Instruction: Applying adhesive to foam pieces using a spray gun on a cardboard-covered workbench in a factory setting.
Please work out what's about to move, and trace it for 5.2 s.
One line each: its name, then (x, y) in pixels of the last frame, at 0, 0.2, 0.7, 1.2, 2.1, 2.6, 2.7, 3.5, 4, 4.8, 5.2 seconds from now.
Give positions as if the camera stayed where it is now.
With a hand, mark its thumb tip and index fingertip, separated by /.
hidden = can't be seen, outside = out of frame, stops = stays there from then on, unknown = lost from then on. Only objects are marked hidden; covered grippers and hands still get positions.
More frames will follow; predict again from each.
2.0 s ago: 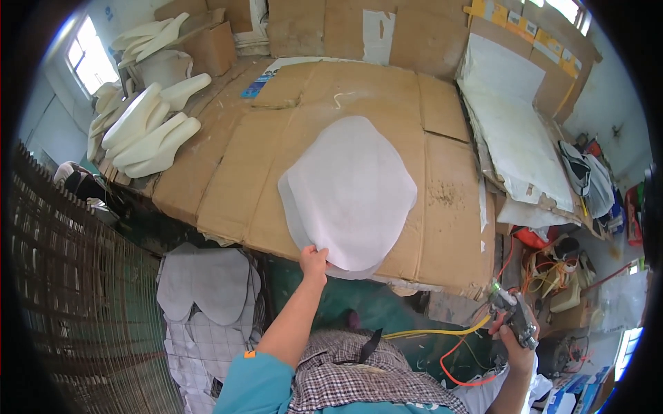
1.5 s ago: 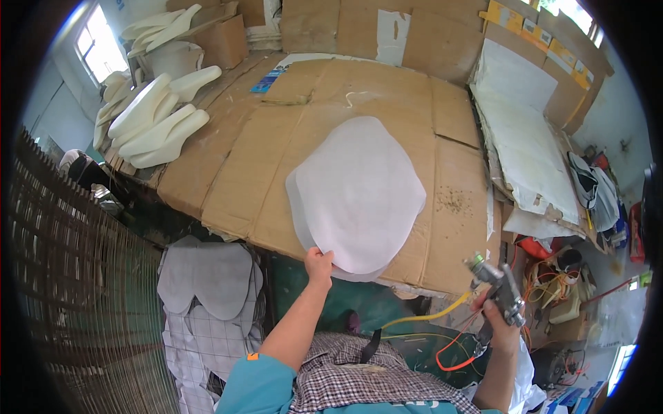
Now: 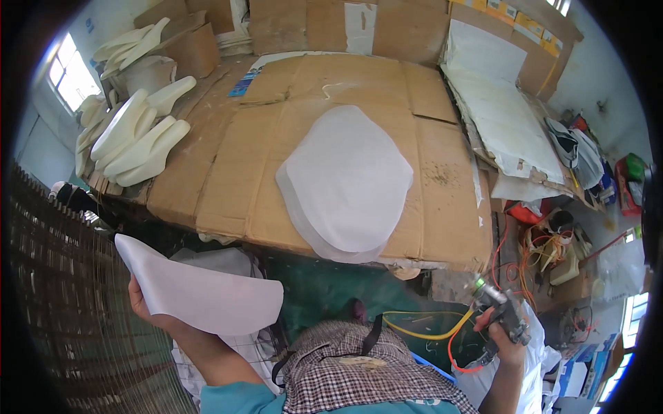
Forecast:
metal spray gun: (503, 309) (520, 316) (509, 306) (502, 267) (501, 262) (429, 199) stops
pale grey fabric sheet: (202, 293) (204, 292) (215, 284) (220, 284) (228, 278) (244, 305) (250, 329) (190, 354) stops
pale grey fabric sheet: (348, 179) (348, 179) (348, 179) (348, 179) (348, 179) (348, 179) (348, 179) (348, 179) (348, 179) (341, 187) (336, 232)
left hand: (131, 278)/(139, 257) (136, 277)/(145, 254) (150, 271)/(165, 241) (158, 267)/(169, 252) (172, 260)/(187, 237) (177, 321)/(180, 300) (182, 363)/(177, 345) outside (237, 358)/(233, 355) (327, 255)/(334, 253) (309, 289)/(305, 280)
right hand: (493, 329)/(495, 303) (506, 331)/(512, 306) (494, 324)/(501, 298) (491, 286)/(494, 265) (491, 269)/(493, 249) (334, 263)/(326, 263) (301, 279)/(290, 279) (195, 342)/(193, 331) (303, 270)/(300, 263) (337, 254)/(343, 254) (378, 182)/(383, 173)

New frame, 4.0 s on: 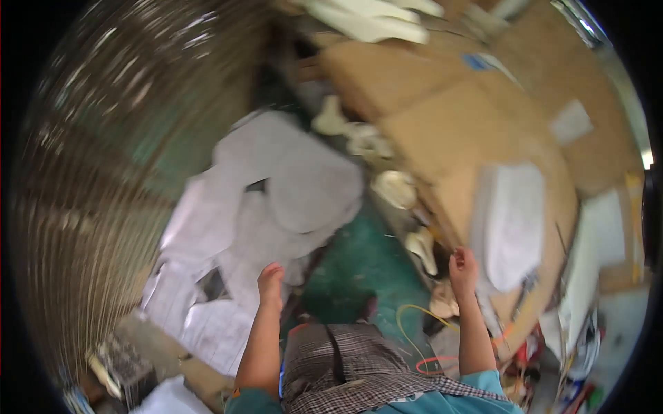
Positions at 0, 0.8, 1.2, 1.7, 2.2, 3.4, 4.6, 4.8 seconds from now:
metal spray gun: (526, 287) (526, 287) (526, 287) (526, 287) hidden (537, 287) (544, 378) (557, 377)
pale grey fabric sheet: (515, 226) (519, 230) (481, 249) (398, 270) (240, 254) (295, 270) stops
left hand: (283, 272)/(279, 264) (483, 268)/(481, 268) (443, 278)/(441, 266) (323, 305)/(321, 291) (220, 316)/(217, 309) (412, 281)/(414, 270) (361, 276)/(356, 266) (382, 274)/(377, 266)
right hand: (448, 258)/(453, 251) (482, 272)/(484, 275) (521, 244)/(527, 241) (461, 238)/(459, 233) (291, 228)/(291, 225) (528, 300)/(534, 294) (529, 386)/(541, 368) (542, 381)/(552, 368)

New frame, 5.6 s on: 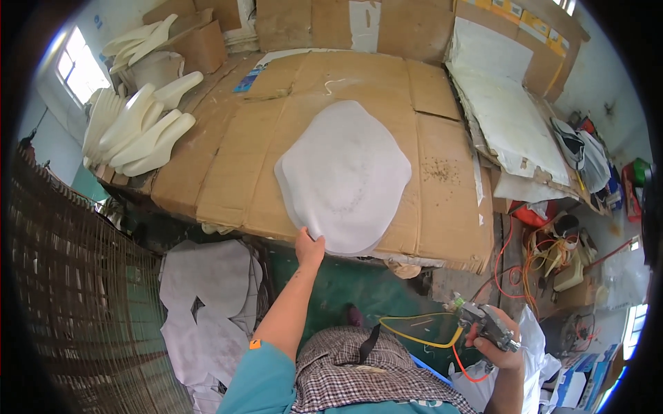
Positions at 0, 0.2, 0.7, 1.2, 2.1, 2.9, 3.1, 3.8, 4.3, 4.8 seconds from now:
metal spray gun: (487, 324) (499, 289) (507, 266) (484, 269) (501, 273) (510, 306) (513, 318) (511, 308) (509, 269) (499, 265)
pale grey fabric sheet: (346, 177) (346, 177) (345, 177) (346, 177) (210, 292) (216, 286) (215, 282) (219, 289) (233, 278) (226, 288)
left hand: (321, 237)/(309, 231) (322, 238)/(314, 238) (330, 238)/(328, 239) (329, 240)/(329, 239) (162, 268)/(172, 242) (148, 288)/(156, 262) (153, 280)/(161, 255) (158, 279)/(166, 259) (167, 273)/(175, 254) (172, 274)/(178, 260)
right hand: (477, 340)/(484, 304) (484, 318)/(492, 283) (492, 287)/(500, 260) (472, 292)/(475, 265) (492, 289)/(494, 262) (498, 323)/(505, 292) (503, 334)/(511, 301) (498, 325)/(503, 295) (495, 286)/(497, 274) (488, 278)/(492, 250)

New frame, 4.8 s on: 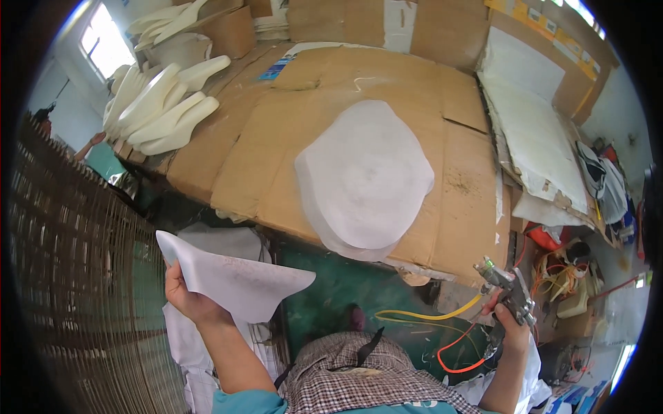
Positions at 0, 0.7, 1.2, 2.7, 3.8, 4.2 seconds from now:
metal spray gun: (510, 291) (442, 205) stops
pale grey fabric sheet: (233, 280) (254, 322) (234, 369) (201, 397) stops
pale grey fabric sheet: (369, 175) (369, 175) (369, 175) (361, 179) (300, 268) (233, 399)
left hand: (178, 264)/(187, 250) (185, 366)/(176, 349) outside (337, 276)/(335, 267) (282, 330)/(280, 321) outside
right hand: (498, 304)/(505, 275) (311, 273)/(302, 280) (222, 333)/(222, 327) (339, 237)/(345, 237) (350, 217)/(348, 216) (244, 380)/(241, 378)

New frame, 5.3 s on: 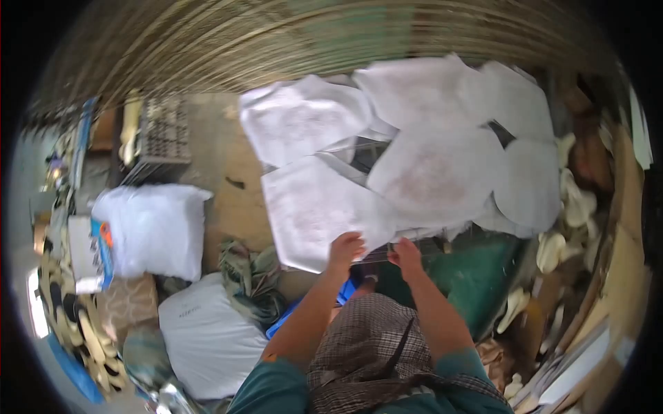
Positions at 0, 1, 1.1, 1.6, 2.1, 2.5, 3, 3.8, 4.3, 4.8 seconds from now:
metal spray gun: (536, 413) (536, 413) (536, 413) (536, 413) (536, 413) (538, 413) (536, 406) (561, 402) (593, 364) outside
wire mesh drying tray: hidden hidden hidden (402, 26) (470, 70) (431, 120) (456, 195) (487, 216) (487, 216) (498, 169)
left hand: (361, 241)/(360, 235) (292, 260)/(292, 261) (289, 257)/(286, 255) (168, 12)/outside (210, 86)/(214, 73) (266, 183)/(272, 171) (442, 278)/(435, 262) (128, 4)/outside outside (441, 171)/(441, 147)
right hand: (396, 247)/(398, 240) (375, 241)/(371, 241) (380, 243)/(375, 243) (471, 289)/(467, 285) (525, 371)/(525, 367) (528, 403)/(534, 403) (524, 408)/(530, 409) (549, 395)/(544, 396) (575, 362)/(571, 359) outside

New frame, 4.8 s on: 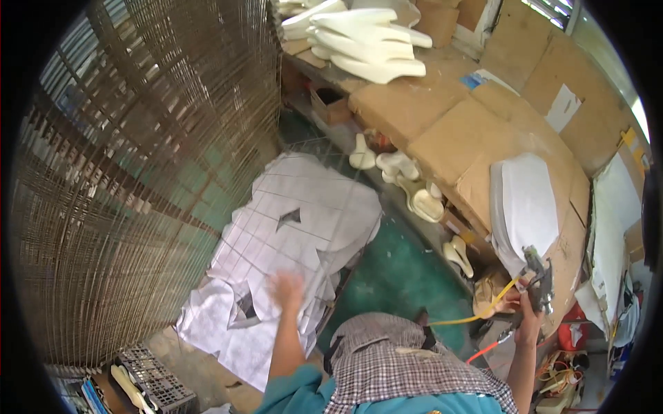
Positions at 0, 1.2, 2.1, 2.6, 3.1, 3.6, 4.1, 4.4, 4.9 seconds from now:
metal spray gun: (539, 279) (611, 310) (610, 313) (614, 298) (613, 291) (615, 297) (614, 300) (605, 322) (605, 319)
pale grey fabric sheet: (529, 209) (529, 209) (529, 209) (529, 206) (528, 206) (544, 200) (535, 179) (533, 178) (534, 211)
wire mesh drying tray: (285, 264) (339, 229) (339, 229) (339, 229) (339, 229) (339, 229) hidden hidden hidden
left hand: (282, 287)/(269, 278) (415, 284)/(412, 281) (469, 237)/(466, 233) (500, 227)/(495, 213) (499, 219)/(495, 219) (531, 209)/(526, 197) (505, 125)/(512, 123) (499, 143)/(506, 142) (496, 158)/(486, 145)
right hand: (524, 294)/(524, 283) (582, 333)/(588, 316) (588, 335)/(591, 321) (588, 322)/(591, 310) (589, 317)/(591, 306) (597, 319)/(591, 319) (591, 324)/(590, 318) (584, 344)/(585, 333) (584, 341)/(583, 334)

